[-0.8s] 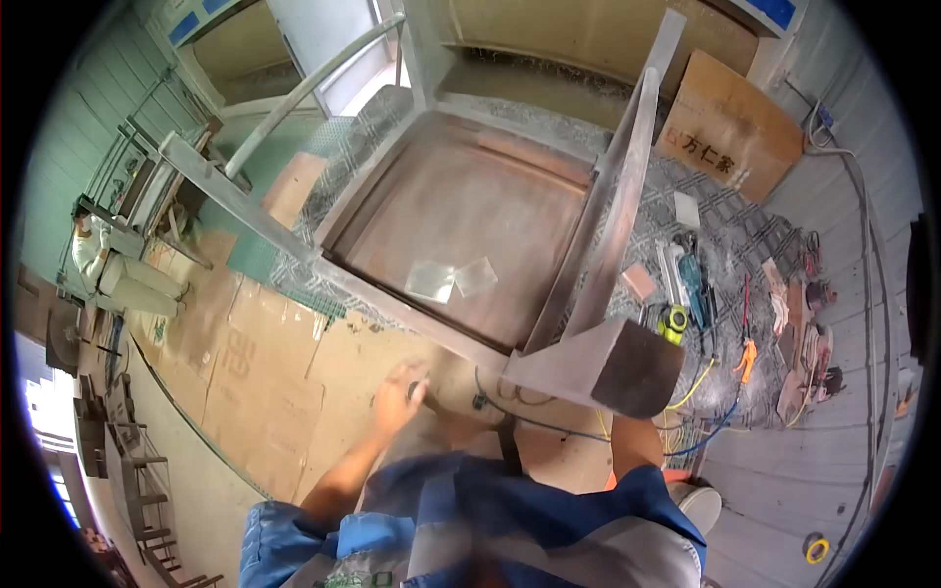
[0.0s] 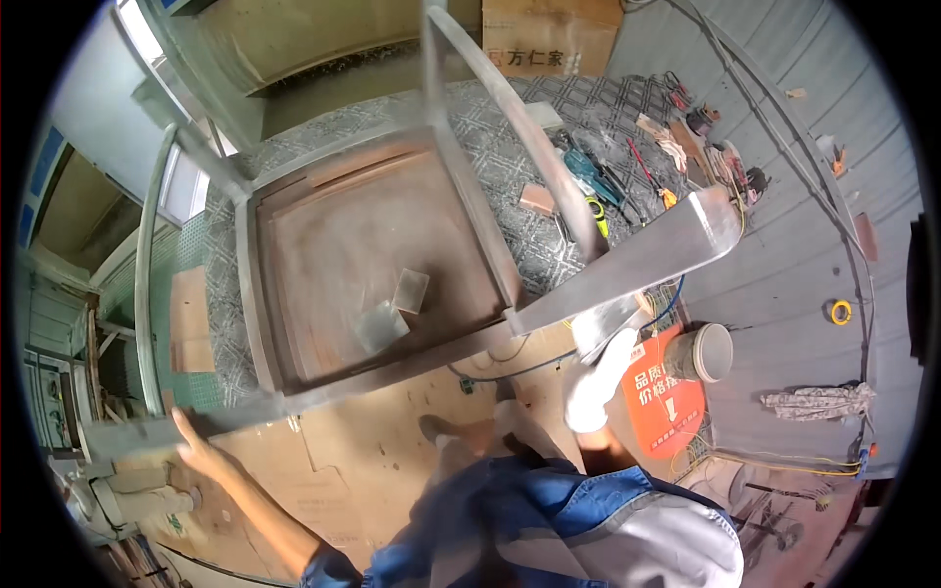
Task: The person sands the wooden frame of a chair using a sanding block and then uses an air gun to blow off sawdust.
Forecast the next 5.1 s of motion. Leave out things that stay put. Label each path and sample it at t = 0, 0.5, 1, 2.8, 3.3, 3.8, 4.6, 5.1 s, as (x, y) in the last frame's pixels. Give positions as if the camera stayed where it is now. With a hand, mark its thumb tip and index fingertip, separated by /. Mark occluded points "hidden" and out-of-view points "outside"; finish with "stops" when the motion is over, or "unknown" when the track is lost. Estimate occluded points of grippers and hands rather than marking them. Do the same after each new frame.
large flat sanding block: (379, 328) (379, 328) (385, 322) (507, 242) (551, 227) (576, 217) (570, 222) (581, 173)
left hand: (177, 410)/(186, 408) (301, 423)/(265, 439) (389, 325)/(359, 310) (528, 252)/(530, 259) (568, 244)/(527, 234) (586, 232)/(573, 220) (592, 222)/(562, 191) (615, 168)/(572, 118)
right hand: (596, 339)/(627, 315) (550, 217)/(551, 203) (586, 259)/(585, 230) unknown

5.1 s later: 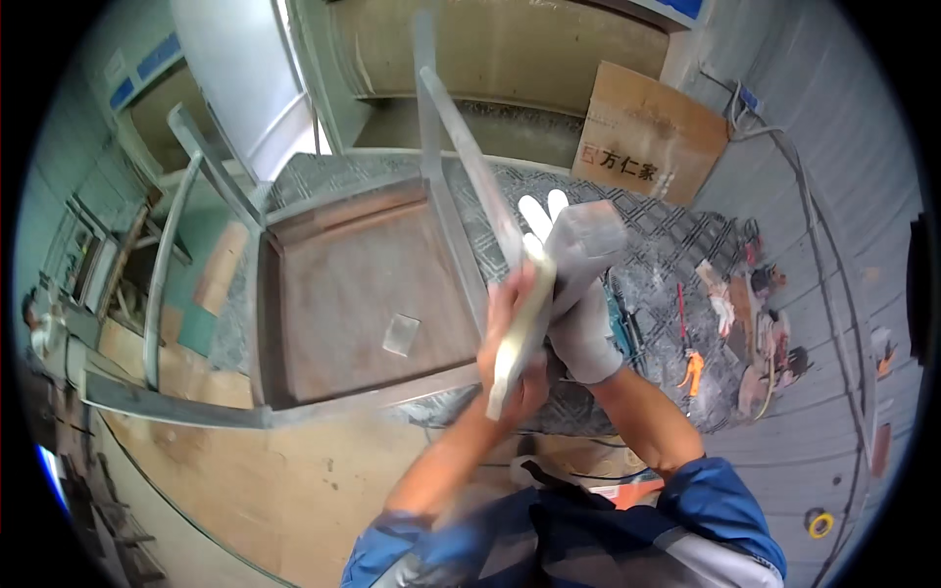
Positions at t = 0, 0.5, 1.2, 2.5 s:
large flat sanding block: (522, 332) (320, 326) (427, 382) (360, 325)
orange air gun: (691, 370) (691, 370) (702, 381) (512, 466)
left hand: (547, 344)/(531, 270) (402, 324)/(377, 304) (434, 375)/(429, 376) (364, 325)/(358, 328)
right hand: (562, 268)/(549, 227) (537, 356)/(554, 317) (692, 387)/(692, 380) (503, 479)/(519, 463)

